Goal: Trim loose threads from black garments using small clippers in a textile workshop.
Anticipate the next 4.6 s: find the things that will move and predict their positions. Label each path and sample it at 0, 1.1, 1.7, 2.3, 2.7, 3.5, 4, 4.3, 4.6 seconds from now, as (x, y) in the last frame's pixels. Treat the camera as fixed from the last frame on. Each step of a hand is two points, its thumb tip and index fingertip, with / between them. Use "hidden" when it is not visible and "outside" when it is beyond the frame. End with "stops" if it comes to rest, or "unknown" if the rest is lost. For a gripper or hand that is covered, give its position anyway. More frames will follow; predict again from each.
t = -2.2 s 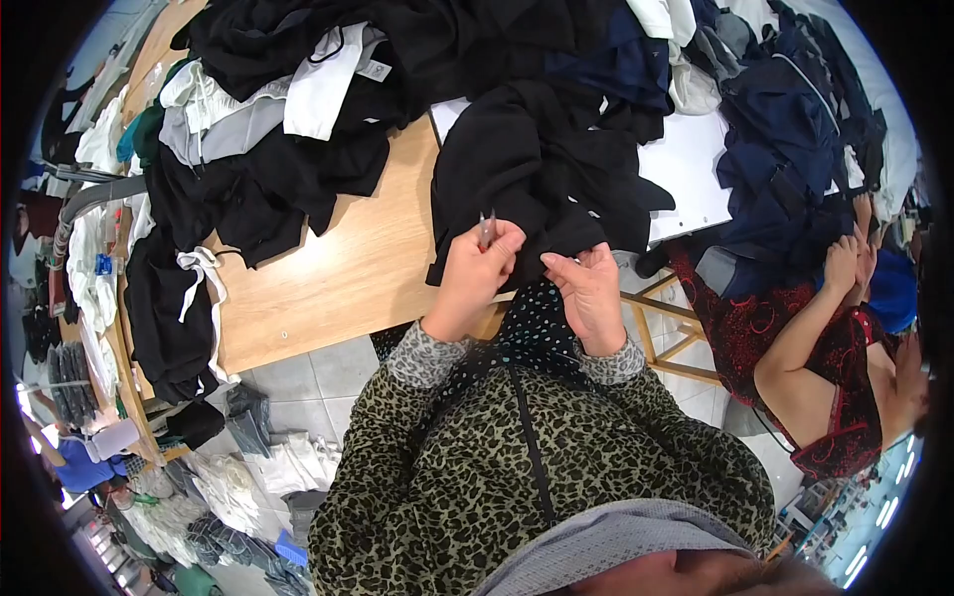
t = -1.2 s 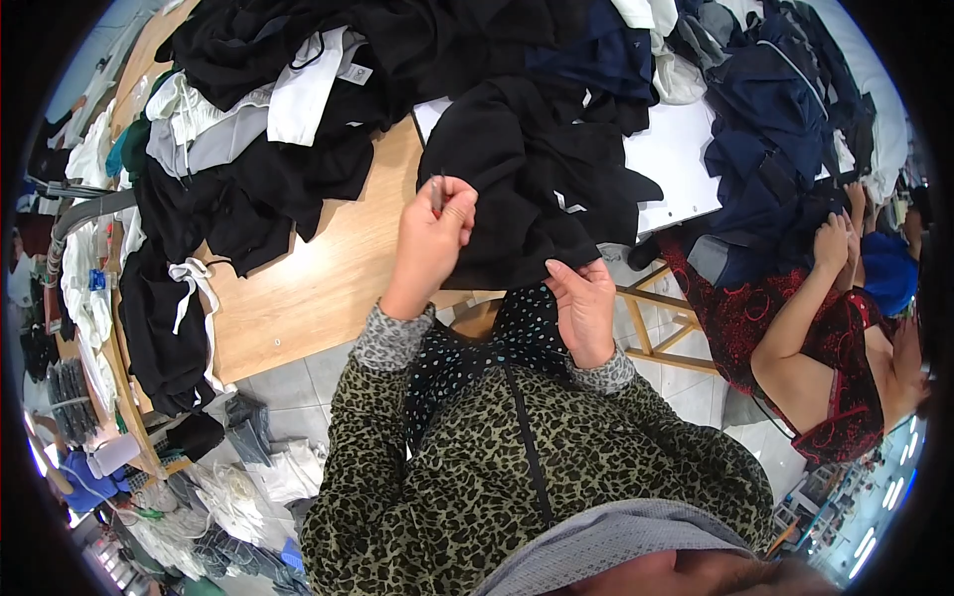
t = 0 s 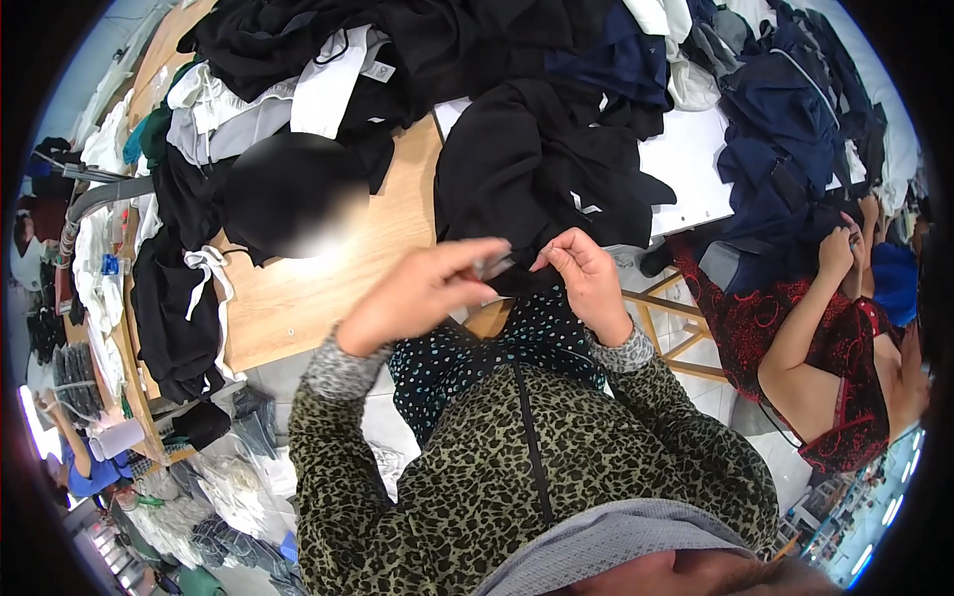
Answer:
small thread clippers: (489, 268) (518, 272) (500, 226) (453, 202) (482, 232) (507, 242) (531, 308) (498, 270) (499, 262)
black garment with white logo: (543, 182) (541, 174) (537, 174) (540, 180) (523, 182) (529, 175) stops
left hand: (488, 297)/(498, 249) (530, 278)/(522, 246) (520, 239)/(507, 254) (485, 184)/(483, 189) (513, 233)/(514, 239) (531, 263)/(530, 230) (534, 305)/(542, 277) (532, 265)/(530, 255) (539, 254)/(533, 252)
right hand: (549, 248)/(548, 254) (576, 235)/(574, 213) (542, 271)/(542, 249) (555, 242)/(549, 234) (536, 252)/(538, 213) (561, 253)/(553, 218) (587, 236)/(585, 212) (567, 254)/(573, 214) (564, 261)/(577, 216)

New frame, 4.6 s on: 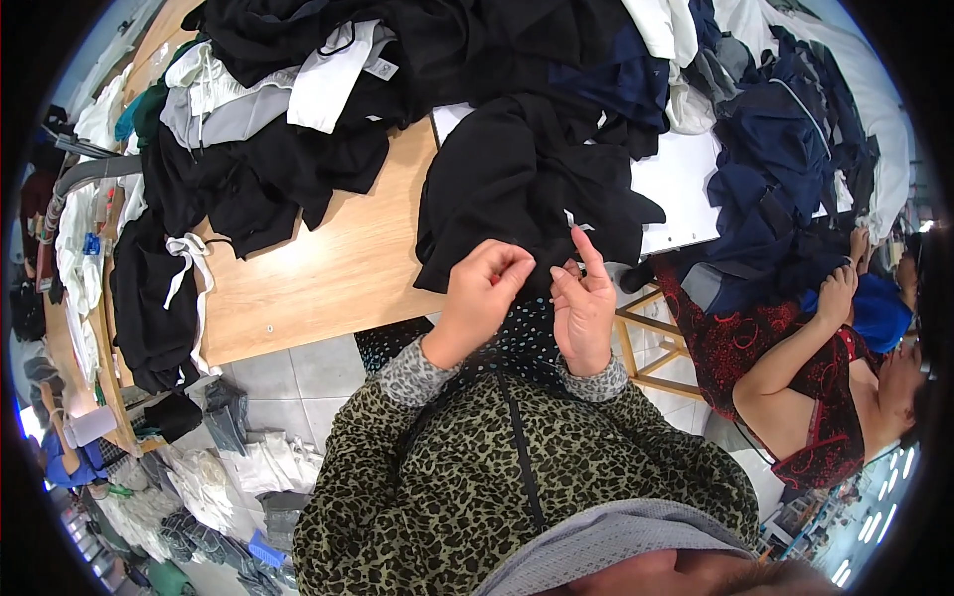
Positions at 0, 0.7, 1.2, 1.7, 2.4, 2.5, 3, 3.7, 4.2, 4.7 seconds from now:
small thread clippers: (489, 271) (492, 254) (498, 259) (502, 263) (516, 279) (516, 279) (516, 283) (499, 272) (475, 269) (466, 258)
left hand: (529, 266)/(523, 264) (523, 250)/(524, 263) (529, 256)/(524, 260) (520, 278)/(516, 245) (528, 300)/(518, 263) (527, 300)/(517, 264) (526, 301)/(518, 267) (531, 282)/(527, 278) (513, 288)/(506, 270) (493, 269)/(482, 253)
right hand: (552, 274)/(569, 231) (543, 276)/(561, 231) (548, 270)/(542, 249) (554, 256)/(547, 256) (551, 259)/(545, 261) (552, 258)/(546, 260) (550, 262)/(545, 261) (558, 286)/(588, 257) (557, 254)/(529, 260) (567, 249)/(548, 245)

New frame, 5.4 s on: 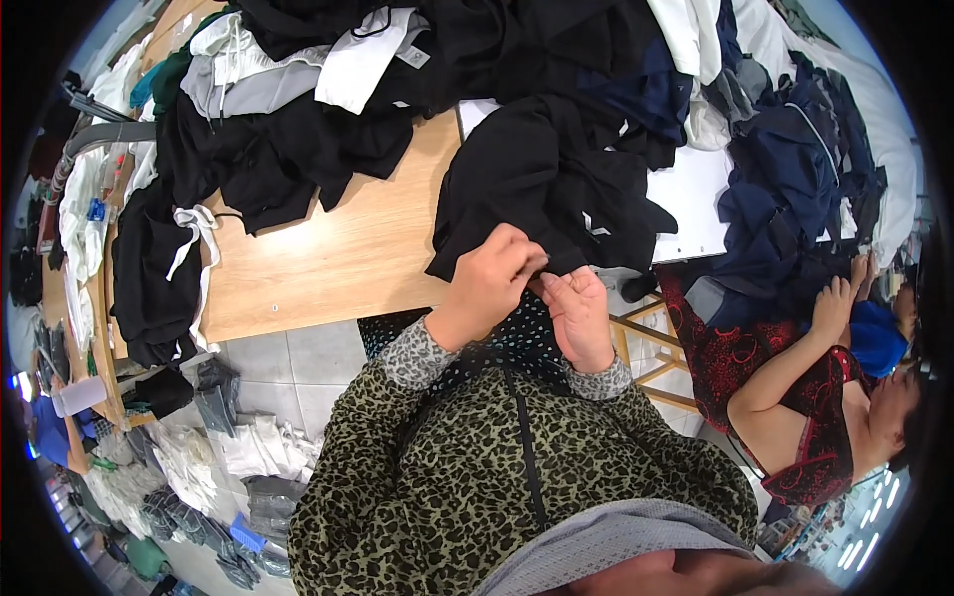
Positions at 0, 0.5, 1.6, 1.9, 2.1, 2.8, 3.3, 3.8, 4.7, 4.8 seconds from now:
small thread clippers: (529, 267) hidden hidden hidden hidden (525, 275) (484, 241) (501, 246) (505, 247) (511, 249)
left hand: (540, 262)/(539, 249) (519, 236)/(516, 239) (533, 265)/(526, 256) (524, 253)/(520, 253) (532, 264)/(528, 260) (529, 262)/(529, 253) (518, 246)/(516, 251) (531, 252)/(527, 260) (536, 253)/(533, 262) (542, 253)/(535, 257)
right hand: (552, 276)/(549, 258) (545, 276)/(556, 270) (544, 278)/(545, 248) (546, 278)/(546, 248) (542, 280)/(543, 250) (547, 273)/(558, 273) (553, 268)/(561, 271) (543, 274)/(547, 247) (554, 270)/(565, 236) (559, 269)/(575, 234)

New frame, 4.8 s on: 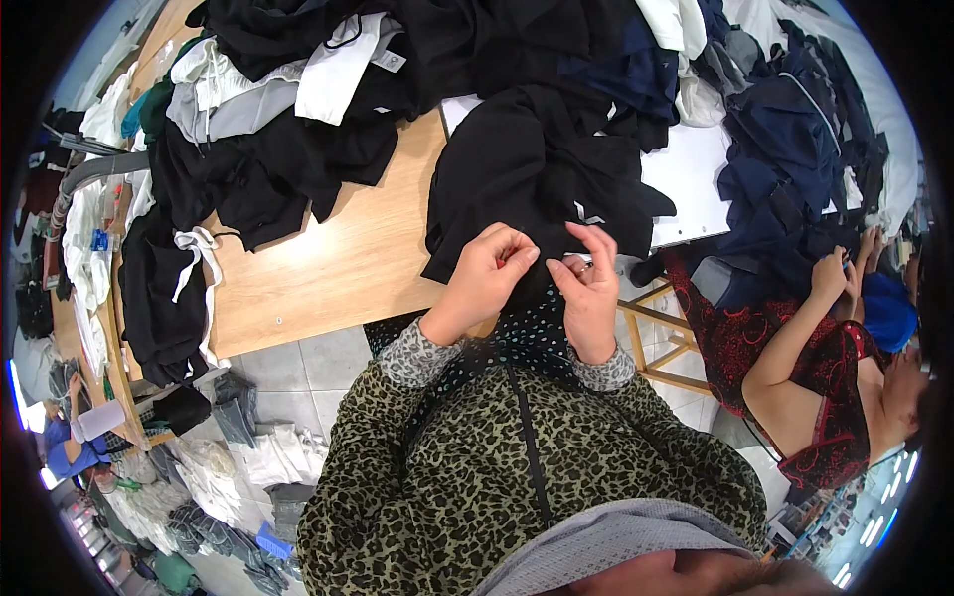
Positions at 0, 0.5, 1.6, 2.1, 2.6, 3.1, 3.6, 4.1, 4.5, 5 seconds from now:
small thread clippers: (503, 246) (528, 252) (522, 269) (520, 272) (519, 274) (499, 255) (479, 237) (486, 234) stops
left hand: (535, 248)/(529, 252) (542, 255)/(528, 246) (534, 288)/(521, 259) (534, 290)/(521, 261) (531, 291)/(522, 263) (516, 261)/(516, 239) (505, 243)/(508, 240) (511, 236)/(512, 242) (511, 237)/(509, 245) (512, 230)/(515, 239)
right hand: (555, 263)/(568, 225) (552, 256)/(547, 250) (556, 251)/(548, 254) (555, 255)/(548, 256) (556, 257)/(549, 258) (553, 258)/(550, 226) (573, 241)/(582, 211) (548, 265)/(557, 203) (560, 265)/(561, 204) (553, 268)/(554, 203)

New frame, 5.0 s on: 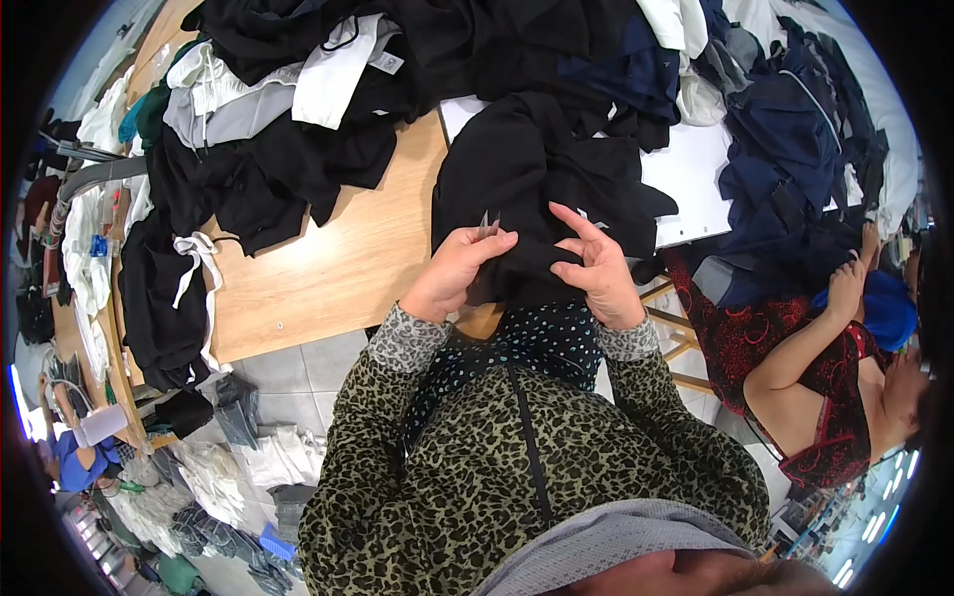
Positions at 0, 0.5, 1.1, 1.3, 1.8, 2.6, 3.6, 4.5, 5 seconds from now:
small thread clippers: (486, 232) (479, 233) (485, 234) (496, 242) (482, 230) hidden hidden (429, 266) (419, 250)
black garment with white logo: (543, 195) (542, 195) (544, 196) (542, 195) (538, 195) (672, 231) (608, 218) (521, 180) (505, 184)
left hand: (511, 233)/(514, 242) (503, 234)/(506, 236) (510, 235)/(511, 241) (530, 256)/(527, 256) (510, 232)/(511, 238) (358, 243)/(359, 242) (435, 233)/(429, 233) (446, 270)/(441, 246) (441, 251)/(435, 245)
right hand: (553, 271)/(554, 206) (567, 271)/(567, 202) (572, 270)/(574, 203) (549, 263)/(542, 243) (551, 257)/(544, 260) (738, 557)/(666, 525) (638, 236)/(647, 235) (610, 257)/(626, 235) (598, 255)/(601, 241)

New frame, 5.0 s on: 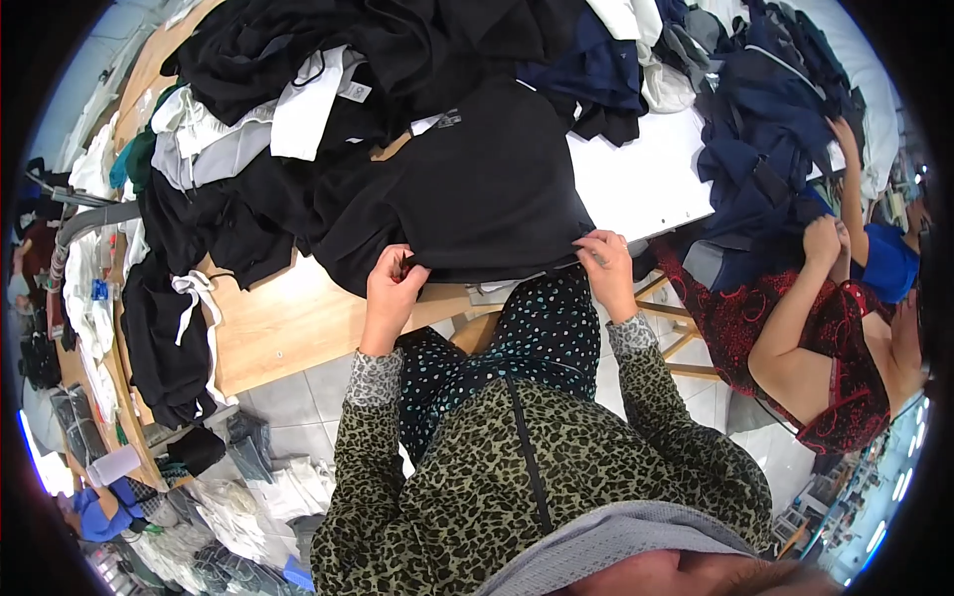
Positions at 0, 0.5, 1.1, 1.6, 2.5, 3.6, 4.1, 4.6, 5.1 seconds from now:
small thread clippers: (402, 268) (382, 276) (395, 278) (427, 264) (403, 274) (448, 263) (429, 268) (433, 270) (438, 271)
black garment with white logo: (470, 194) (468, 193) (432, 199) (440, 204) (409, 202) (408, 206) (411, 210) stops
left hand: (423, 267)/(417, 263) (389, 253)/(396, 246) (392, 249)/(409, 246) (426, 230)/(436, 240) (397, 240)/(400, 254) (465, 251)/(481, 247) (461, 259)/(455, 260) (462, 260)/(460, 269) (465, 262)/(467, 270)
right hand: (580, 253)/(580, 239) (617, 216)/(600, 209) (554, 229)/(546, 193) (619, 194)/(615, 165) (518, 228)/(521, 223) (478, 263)/(479, 252) (507, 236)/(478, 247) (505, 246)/(501, 224) (514, 253)/(509, 224)

